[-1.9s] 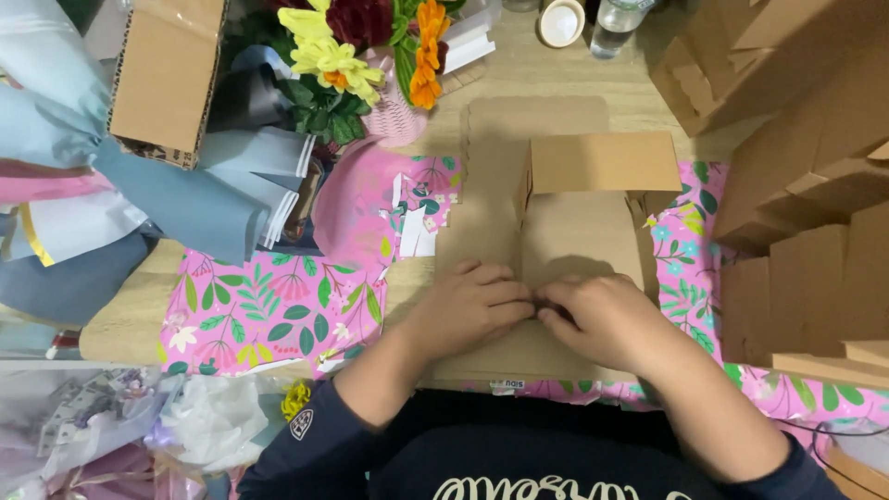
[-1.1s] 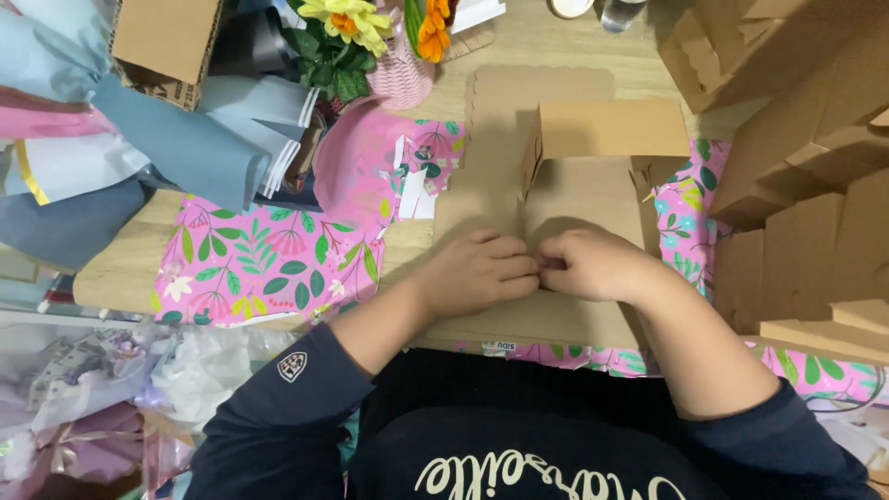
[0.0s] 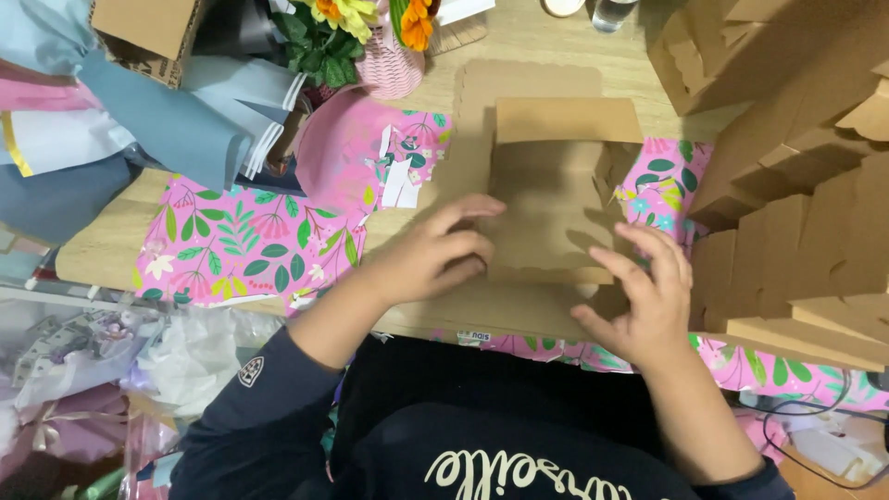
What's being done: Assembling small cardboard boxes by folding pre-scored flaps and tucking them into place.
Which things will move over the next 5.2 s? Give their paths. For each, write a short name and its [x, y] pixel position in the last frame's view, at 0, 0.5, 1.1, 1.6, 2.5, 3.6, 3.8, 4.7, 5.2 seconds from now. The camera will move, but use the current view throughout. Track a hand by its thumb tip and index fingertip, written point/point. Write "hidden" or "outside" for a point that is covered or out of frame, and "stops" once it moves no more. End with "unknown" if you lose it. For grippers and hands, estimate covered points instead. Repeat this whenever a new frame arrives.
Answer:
small brown cardboard box: [558, 194] [539, 193] [519, 181] [519, 202] [513, 217] [547, 235] [724, 264] outside outside
stack of folded cardboard boxes: [792, 271] [792, 271] [792, 271] [792, 271] [792, 271] [792, 271] [792, 271] [792, 271] [818, 315]
left hand: [485, 263]/[487, 258] [444, 227]/[470, 170] [469, 162]/[462, 152] [479, 167]/[463, 143] [462, 187]/[460, 152] [470, 215]/[471, 161] [620, 306]/[614, 128] outside [875, 372]/[876, 203]
right hand: [568, 306]/[597, 246] [585, 255]/[620, 199] [576, 176]/[577, 186] [582, 169]/[577, 185] [580, 196]/[587, 191] [546, 323]/[660, 200] [713, 396]/outside outside outside

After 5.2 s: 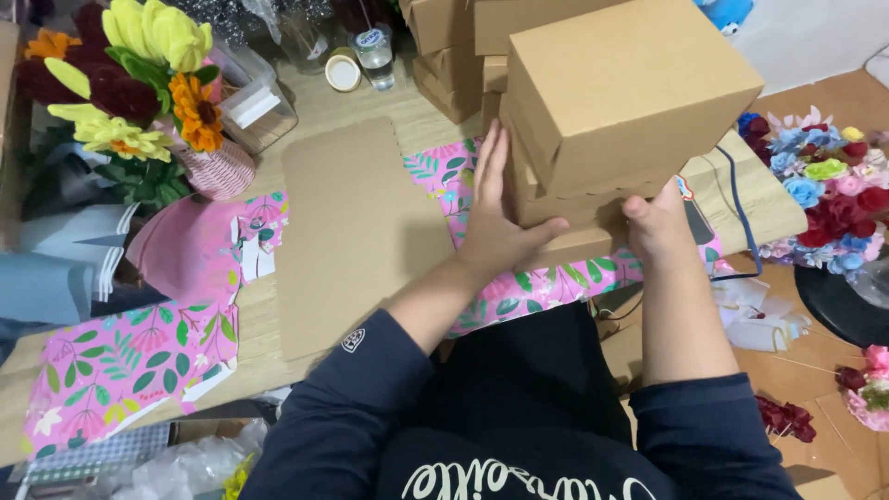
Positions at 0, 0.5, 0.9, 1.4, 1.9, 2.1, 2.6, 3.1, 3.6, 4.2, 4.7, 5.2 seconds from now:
small brown cardboard box: [625, 94] [625, 94] [625, 94] [625, 94] [625, 94] [611, 74] [606, 78] [565, 99] stops
stack of folded cardboard boxes: [576, 215] [576, 212] [572, 213] [573, 204] [582, 207] [584, 195] stops
left hand: [569, 228]/[506, 124] [561, 278]/[496, 156] [537, 252]/[492, 158] [530, 229]/[491, 155] [523, 207]/[489, 131] [511, 169]/[487, 116] [511, 178]/[479, 114] [394, 311]/[376, 257] [360, 350]/[336, 284] [342, 359]/[333, 305] [345, 352]/[334, 304] [336, 343]/[331, 311]
right hand: [626, 195]/[634, 129] [590, 238]/[621, 157] [603, 207]/[622, 166] [622, 190]/[629, 152] [665, 166]/[712, 120] [644, 157]/[683, 117] [643, 188]/[689, 133] [436, 321]/[425, 278] [417, 328]/[410, 269] [422, 327]/[410, 278] [423, 327]/[411, 299] [409, 312]/[402, 304]

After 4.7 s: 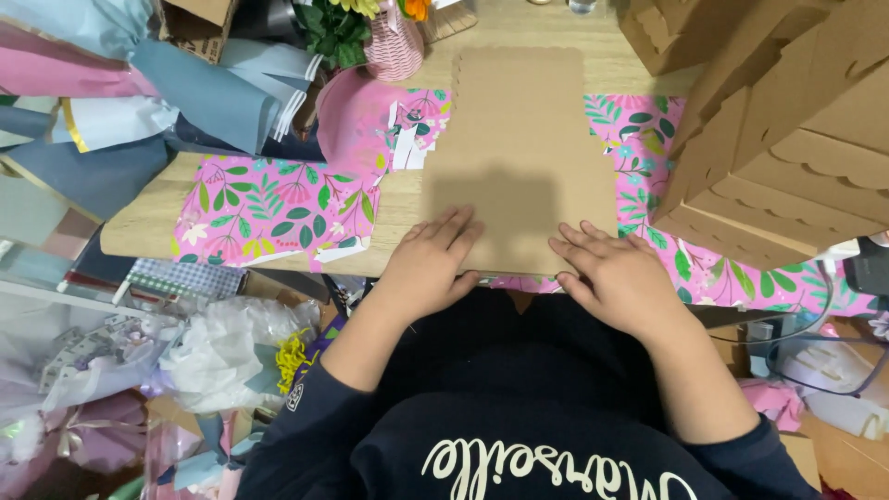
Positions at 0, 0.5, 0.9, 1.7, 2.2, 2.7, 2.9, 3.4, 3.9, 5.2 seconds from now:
flat scalloped cardboard box blank: [518, 167] [518, 156] [510, 160] [508, 183] [505, 166] [504, 158] [501, 175] [499, 191] [498, 182] [493, 164]
left hand: [476, 274]/[481, 224] [477, 262]/[478, 230] [464, 237]/[470, 238] [448, 294]/[435, 243] [436, 194]/[409, 178] [419, 189]/[410, 167] [428, 229]/[432, 210] [429, 324]/[445, 257] [475, 289]/[466, 266] [503, 219]/[498, 179]
right hand: [560, 278]/[553, 246] [563, 258]/[556, 248] [582, 254]/[606, 210] [606, 258]/[621, 257] [593, 189]/[623, 164] [578, 214]/[585, 196] [577, 232]/[589, 211] [586, 305]/[580, 253] [571, 310]/[573, 250] [500, 224]/[504, 181]

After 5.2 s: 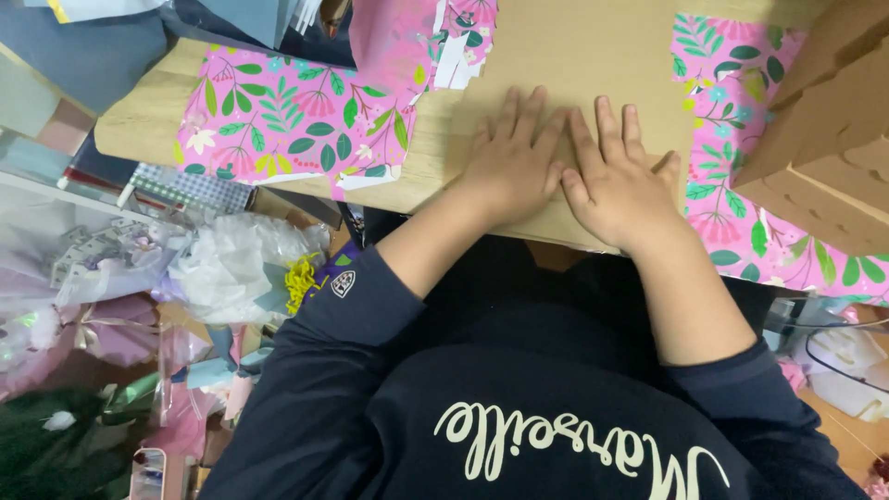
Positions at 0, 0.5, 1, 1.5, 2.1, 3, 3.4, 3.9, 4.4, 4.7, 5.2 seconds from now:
flat scalloped cardboard box blank: [569, 90] [579, 93] [576, 87] [579, 95] [578, 103] [573, 107] [573, 102] [576, 102] [588, 100] [590, 105] [576, 135]
left hand: [563, 161]/[563, 111] [550, 190]/[551, 111] [564, 188]/[551, 120] [525, 193]/[548, 133] [546, 263]/[561, 192] [541, 256]/[539, 191] [483, 242]/[482, 185] [470, 248]/[472, 187] [481, 245]/[475, 179] [472, 227]/[452, 153] [461, 228]/[446, 241]
right hand: [564, 167]/[573, 114] [580, 195]/[600, 112] [568, 193]/[577, 131] [607, 200]/[605, 139] [570, 260]/[568, 194] [545, 268]/[559, 200] [627, 264]/[608, 214] [607, 260]/[625, 208] [593, 277]/[608, 231] [648, 245]/[749, 211] [621, 265]/[697, 228]

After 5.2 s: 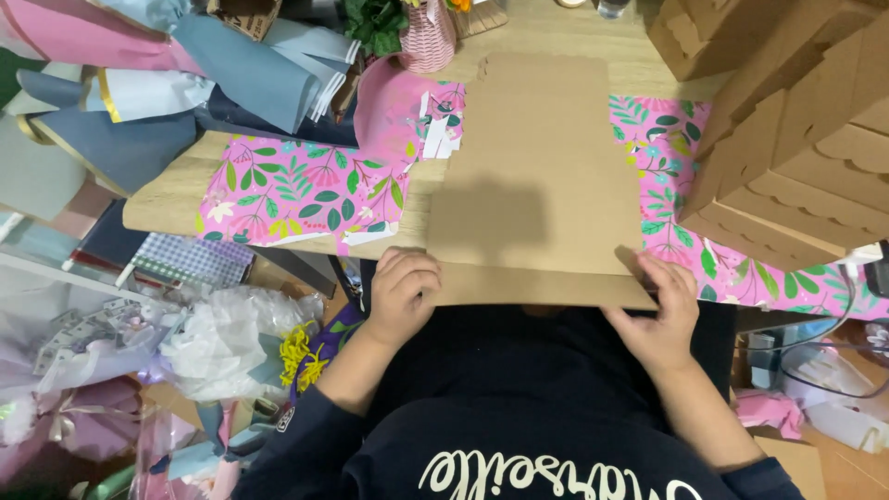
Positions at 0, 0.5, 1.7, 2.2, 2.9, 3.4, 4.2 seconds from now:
flat scalloped cardboard box blank: [539, 187] [543, 199] [544, 197] [543, 178] [536, 165] stops
left hand: [452, 272]/[439, 283] [452, 300]/[436, 305] [436, 283]/[461, 250] [437, 247]/[431, 247] [461, 221]/[460, 191] [515, 296]/[517, 229] [510, 296]/[524, 235]
right hand: [594, 295]/[649, 256] [612, 290]/[662, 240] [640, 341]/[611, 273] [630, 270]/[639, 268] [599, 219]/[624, 186] [525, 296]/[523, 235] [537, 308]/[543, 246]

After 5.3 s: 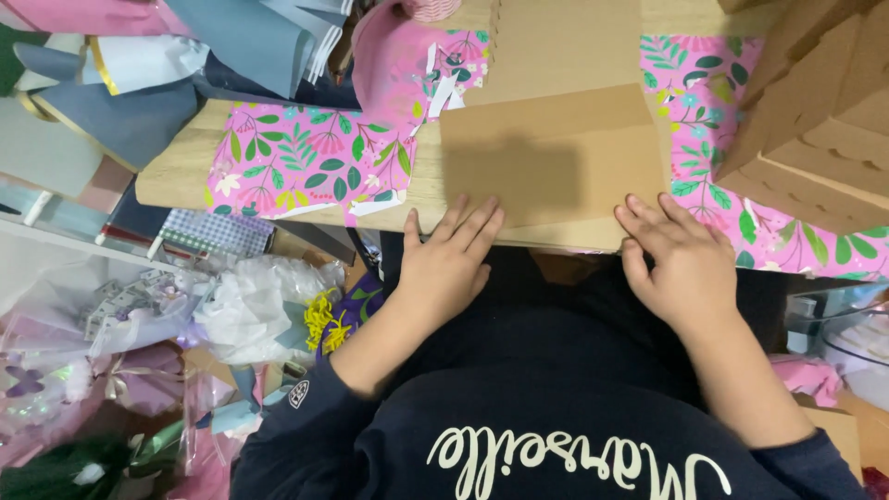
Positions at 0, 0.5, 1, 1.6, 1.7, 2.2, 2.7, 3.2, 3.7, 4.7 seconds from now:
flat scalloped cardboard box blank: [553, 118] [567, 112] [558, 117] [558, 119] [562, 116] [568, 127] [583, 140] [677, 65] [490, 77] [536, 148]
left hand: [482, 267]/[501, 213] [546, 258]/[540, 190] [546, 258]/[550, 197] [497, 253]/[490, 201] [496, 259]/[485, 203] [470, 220]/[453, 173] [476, 231]/[483, 215] [492, 197]/[499, 187] [544, 217]/[569, 190] [473, 224]/[440, 172]
right hand: [634, 242]/[620, 214] [596, 245]/[610, 211] [573, 246]/[565, 211] [652, 248]/[650, 220] [652, 245]/[649, 219] [660, 244]/[676, 212] [675, 247]/[768, 197] [616, 223]/[666, 147] [550, 228]/[602, 141] [626, 210]/[641, 173]

